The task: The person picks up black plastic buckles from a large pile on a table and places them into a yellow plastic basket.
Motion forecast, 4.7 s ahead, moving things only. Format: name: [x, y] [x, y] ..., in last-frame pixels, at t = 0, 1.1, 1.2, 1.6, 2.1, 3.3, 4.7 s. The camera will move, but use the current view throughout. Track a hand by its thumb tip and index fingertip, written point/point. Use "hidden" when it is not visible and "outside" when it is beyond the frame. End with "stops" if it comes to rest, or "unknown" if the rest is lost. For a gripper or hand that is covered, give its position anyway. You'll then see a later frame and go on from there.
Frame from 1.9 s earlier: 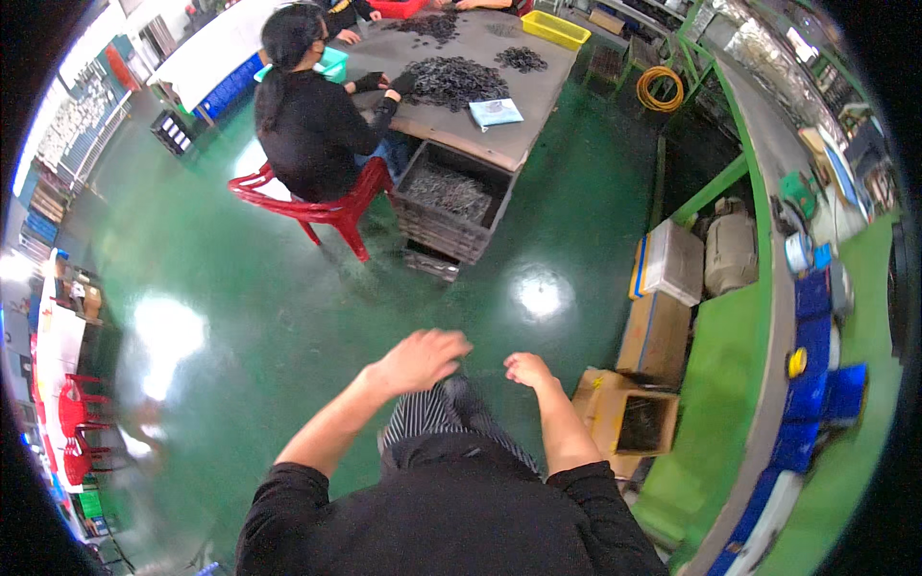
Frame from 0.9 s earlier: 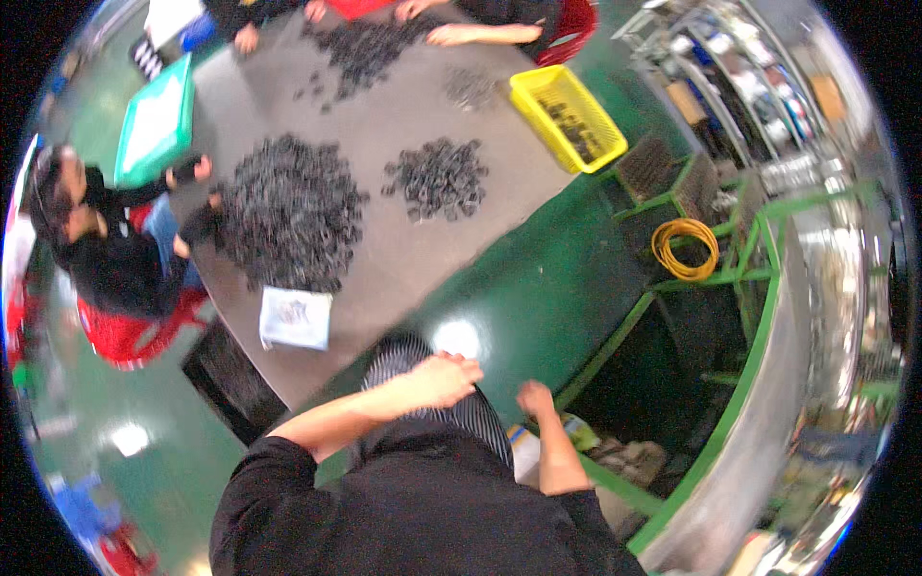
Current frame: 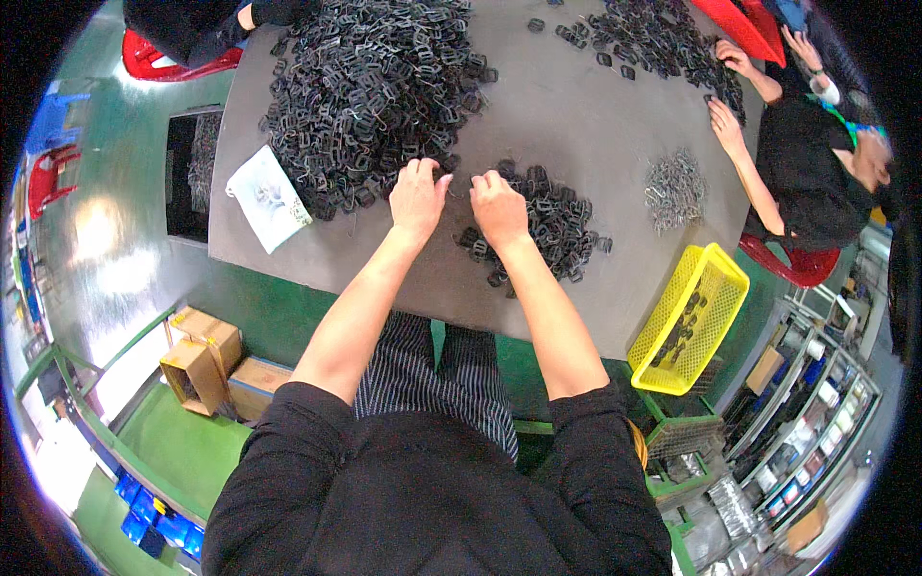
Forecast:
small pile of black plastic buckles: [539, 228] [539, 228] [539, 228] [529, 242] [537, 243] [583, 256] [547, 250]
left hand: [447, 179]/[433, 169] [425, 192]/[419, 189] [430, 197]/[435, 194] [501, 173]/[486, 164] [511, 177]/[499, 176] [631, 273]/[636, 275] [539, 197]/[530, 182]
right hand: [479, 191]/[482, 185] [506, 201]/[507, 199] [495, 206]/[494, 204] [538, 175]/[543, 163] [540, 205]/[551, 187] [695, 303]/[697, 303] [565, 211]/[579, 204]

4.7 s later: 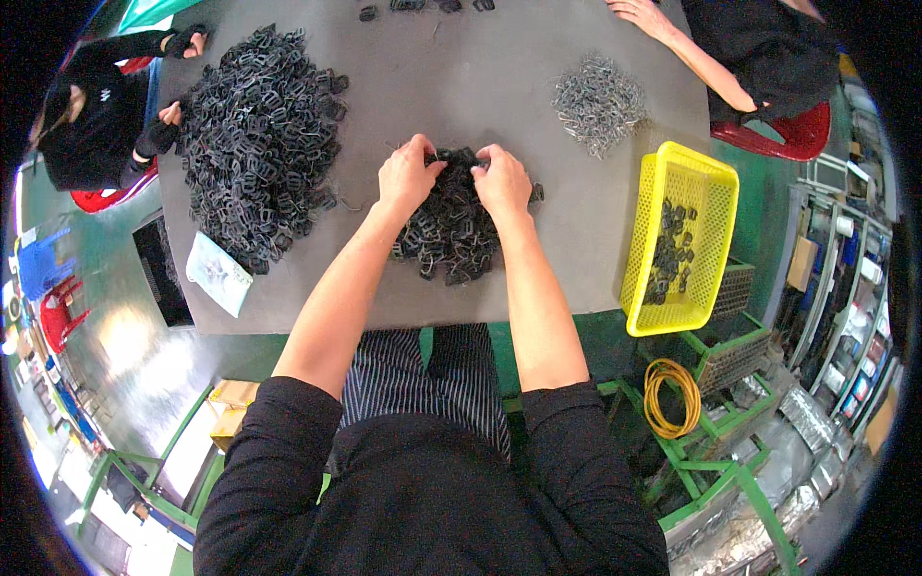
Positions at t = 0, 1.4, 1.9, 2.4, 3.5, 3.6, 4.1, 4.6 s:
black plastic buckle: hidden [532, 203] [569, 229] [581, 237] [571, 218] [569, 217] [543, 235] hidden
few black plastic buckles: hidden [449, 185] [528, 205] [551, 206] [558, 213] [556, 212] [507, 186] hidden
left hand: [440, 166]/[424, 155] [476, 190]/[477, 184] [528, 188]/[533, 185] [569, 209]/[560, 207] [571, 194]/[575, 196] [569, 194]/[573, 195] [532, 187]/[531, 183] [636, 214]/[631, 154]
right hand: [477, 169]/[490, 155] [533, 205]/[540, 196] [573, 232]/[572, 231] [582, 230]/[581, 220] [568, 225]/[575, 195] [566, 223]/[570, 196] [548, 223]/[550, 221] [687, 239]/[707, 233]

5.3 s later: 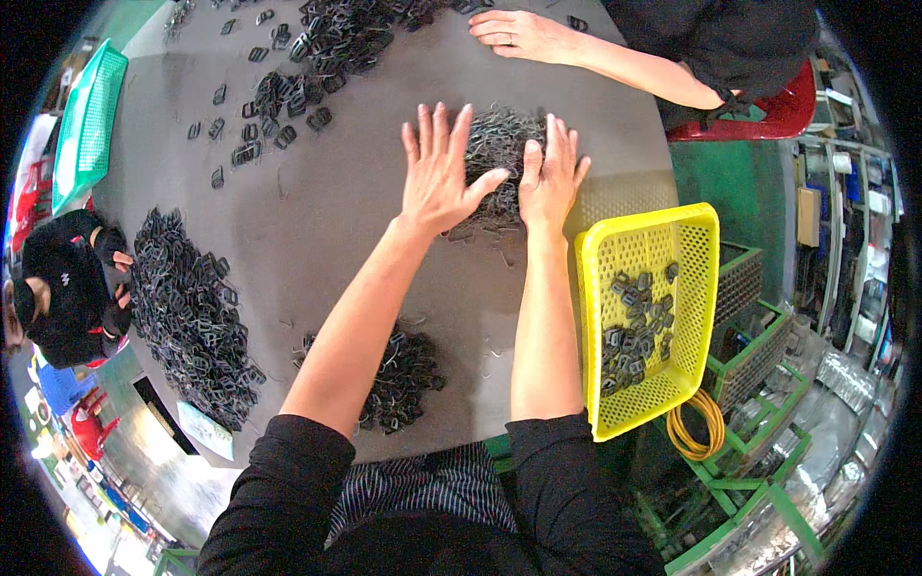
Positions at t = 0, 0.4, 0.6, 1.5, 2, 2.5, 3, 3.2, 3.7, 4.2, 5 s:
bundle of thin grey plastic trimmings: [497, 161] [488, 178] [498, 201] [120, 399] [121, 442] [127, 436] [115, 416] [125, 410] [142, 431] [128, 433] [175, 415]
left hand: [504, 177]/[462, 110] [466, 156]/[475, 131] [472, 168]/[491, 145] [86, 411]/[70, 369] [110, 455]/[101, 438] [119, 448]/[110, 434] [104, 430]/[96, 412] [105, 420]/[98, 399] [121, 442]/[112, 421] [121, 452]/[113, 437] [170, 428]/[172, 420]
right hand: [525, 144]/[550, 121] [521, 159]/[510, 136] [540, 175]/[521, 151] [78, 375]/[73, 334] [102, 424]/[100, 414] [109, 422]/[110, 412] [98, 400]/[97, 386] [99, 392]/[101, 371] [121, 410]/[123, 388] [117, 422]/[117, 409] [158, 404]/[157, 400]

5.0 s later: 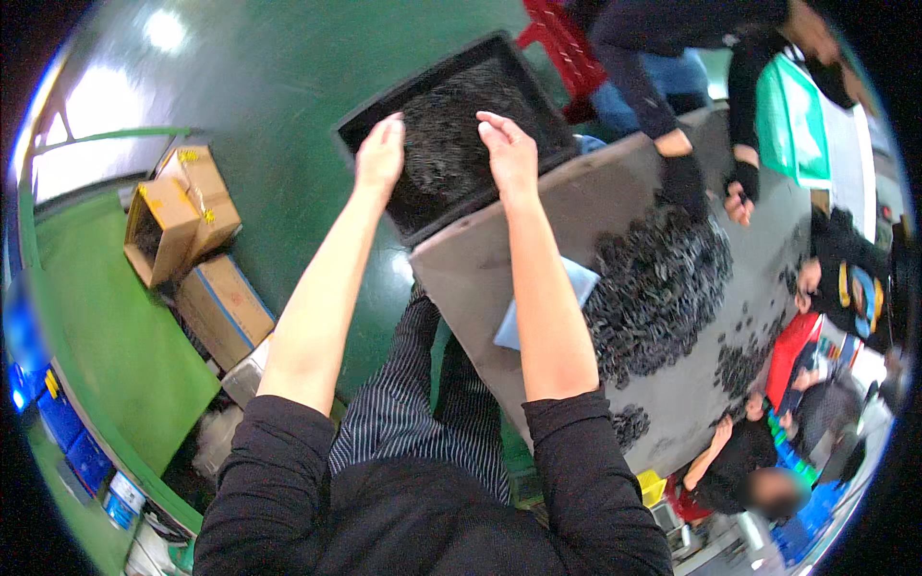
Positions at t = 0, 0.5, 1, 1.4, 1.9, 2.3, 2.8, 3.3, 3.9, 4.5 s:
small clump of grey plastic trimmings: hidden [700, 479] [688, 452] [694, 450] [701, 448] [707, 445] [704, 436] [707, 444] [698, 432] [698, 430]
left hand: [410, 122]/[411, 114] [681, 305]/[680, 292] [706, 414]/[703, 403] [699, 406]/[697, 398] [703, 415]/[699, 410] [700, 415]/[696, 411] [696, 413]/[689, 410] [704, 415]/[698, 427] [700, 403]/[698, 410] [699, 403]/[696, 409]
right hand: [492, 131]/[491, 121] [685, 444]/[693, 442] [681, 425]/[684, 450] [704, 420]/[713, 425] [708, 409]/[714, 421] [695, 427]/[703, 435] [693, 420]/[695, 424] [701, 429]/[703, 429] [675, 435]/[678, 437] [692, 429]/[692, 430]

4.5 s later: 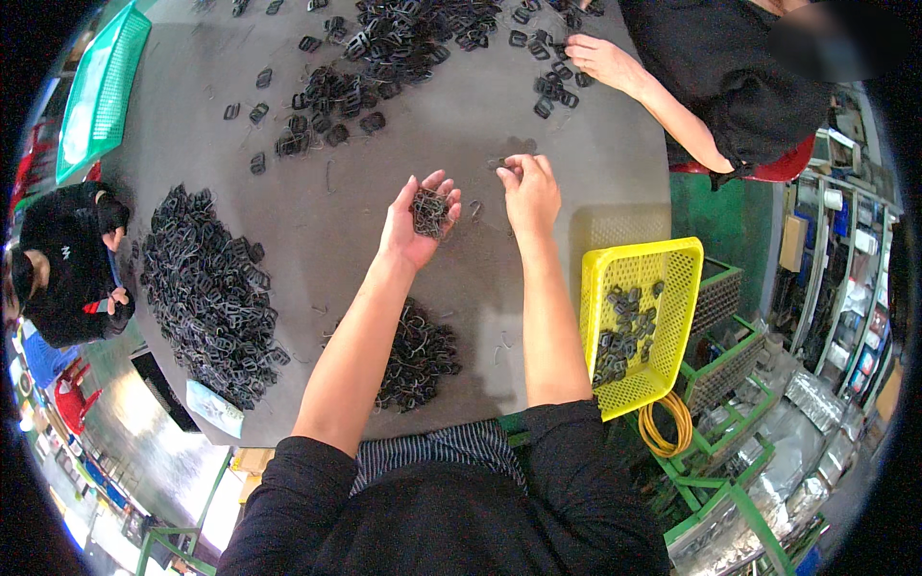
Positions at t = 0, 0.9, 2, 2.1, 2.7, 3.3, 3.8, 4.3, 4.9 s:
small clump of grey plastic trimmings: [428, 212] [410, 216] [378, 229] [372, 232] [342, 254] [176, 397] hidden hidden hidden
small pile of black plastic buckles: [406, 354] [406, 354] [406, 354] [406, 354] [406, 354] [406, 354] [406, 354] [398, 351] [432, 347]
left hand: [412, 179]/[438, 173] [393, 182]/[421, 176] [365, 192]/[389, 180] unknown
right hand: [501, 171]/[508, 168] [505, 225]/[514, 227] [443, 227]/[447, 221] [438, 228]/[442, 224] [435, 203]/[443, 197] [191, 383]/[187, 372] [280, 404]/[277, 394] [418, 363]/[431, 325] [511, 315]/[512, 305]

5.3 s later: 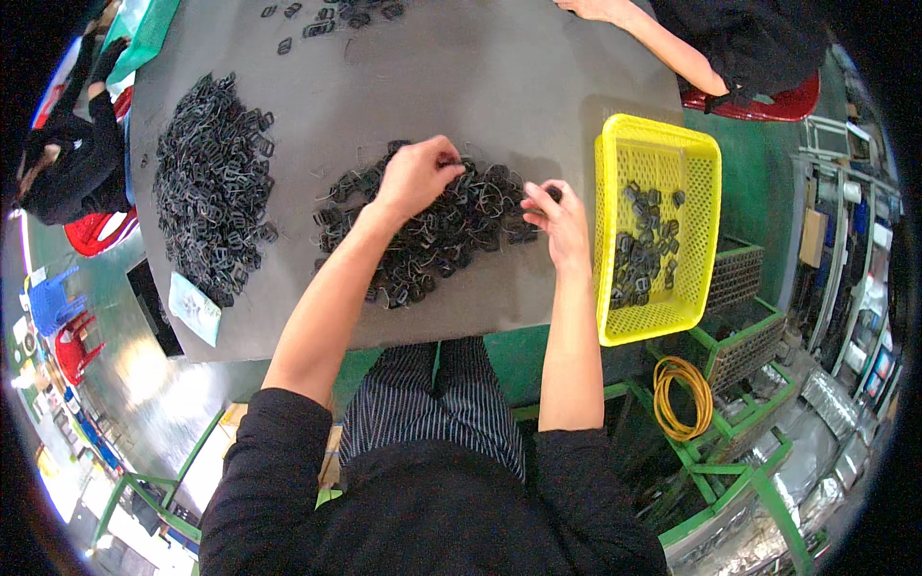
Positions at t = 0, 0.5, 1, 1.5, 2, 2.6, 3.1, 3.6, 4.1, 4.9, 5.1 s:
handful of black plastic buckles: [552, 194] [534, 187] [541, 197] [549, 209] [535, 162] [533, 172] [532, 181] [513, 143] [487, 135] [440, 123] hidden
handful of black plastic buckles: hidden hidden hidden hidden hidden [426, 141] [390, 149] hidden hidden [325, 176] [336, 165]
left hand: [459, 170]/[451, 157] [435, 157]/[437, 131] [454, 164]/[446, 160] [439, 155]/[434, 153] [403, 127]/[401, 126] [430, 140]/[417, 151] [394, 134]/[399, 135] [426, 144]/[410, 137] [415, 154]/[400, 147] [337, 150]/[349, 152] [358, 154]/[360, 155]
right hand: [528, 186]/[532, 185] [514, 181]/[522, 179] [535, 200]/[534, 201] [558, 199]/[559, 195] [512, 158]/[522, 161] [505, 157]/[520, 159] [536, 155]/[529, 153] [511, 141]/[511, 145] [428, 137]/[435, 126] [414, 127]/[422, 121] [388, 132]/[403, 114]

